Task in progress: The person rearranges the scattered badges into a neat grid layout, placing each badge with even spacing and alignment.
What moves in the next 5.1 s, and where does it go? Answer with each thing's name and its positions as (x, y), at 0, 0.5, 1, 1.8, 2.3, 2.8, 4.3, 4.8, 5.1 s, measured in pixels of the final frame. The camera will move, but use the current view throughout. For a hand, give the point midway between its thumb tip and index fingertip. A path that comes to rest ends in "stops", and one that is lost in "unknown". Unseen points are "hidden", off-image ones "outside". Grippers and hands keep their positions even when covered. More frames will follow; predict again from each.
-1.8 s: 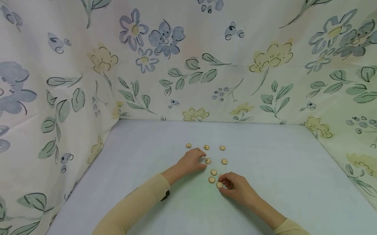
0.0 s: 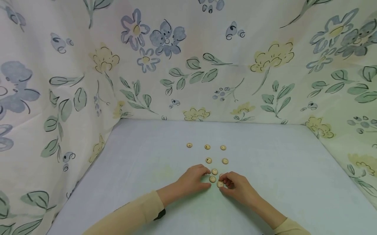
round wooden badge: (213, 180) (212, 179) (212, 179) (212, 179) (211, 179) (201, 173) (188, 160) stops
left hand: (210, 180) (213, 181) (213, 182) (213, 181) (212, 182) (201, 175) (188, 161) stops

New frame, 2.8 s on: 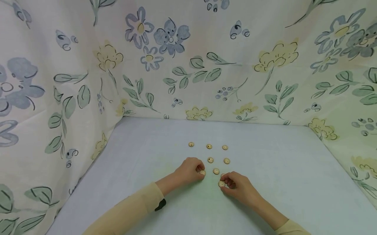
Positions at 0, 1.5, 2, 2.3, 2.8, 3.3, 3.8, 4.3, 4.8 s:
round wooden badge: (203, 172) (190, 159) stops
left hand: (203, 174) (190, 161) (190, 161) (189, 161) (192, 166) (196, 173) (205, 176) (214, 172) (217, 172)

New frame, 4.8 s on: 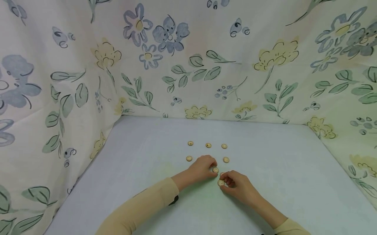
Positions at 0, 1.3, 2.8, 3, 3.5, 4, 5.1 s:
round wooden badge: (216, 170) (212, 172) (187, 173) stops
left hand: (216, 171) (212, 173) (187, 176) (187, 176) (187, 176) (187, 176) (191, 178)

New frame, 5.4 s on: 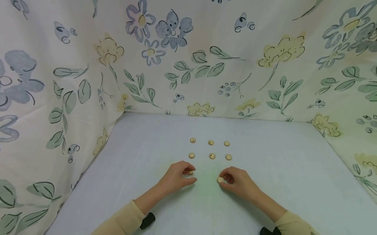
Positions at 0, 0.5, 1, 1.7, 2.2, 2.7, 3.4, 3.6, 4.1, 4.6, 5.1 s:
round wooden badge: (220, 180) (214, 174) stops
right hand: (220, 182) (214, 175) (211, 174) (211, 174) (215, 173) (222, 173) (225, 174) stops

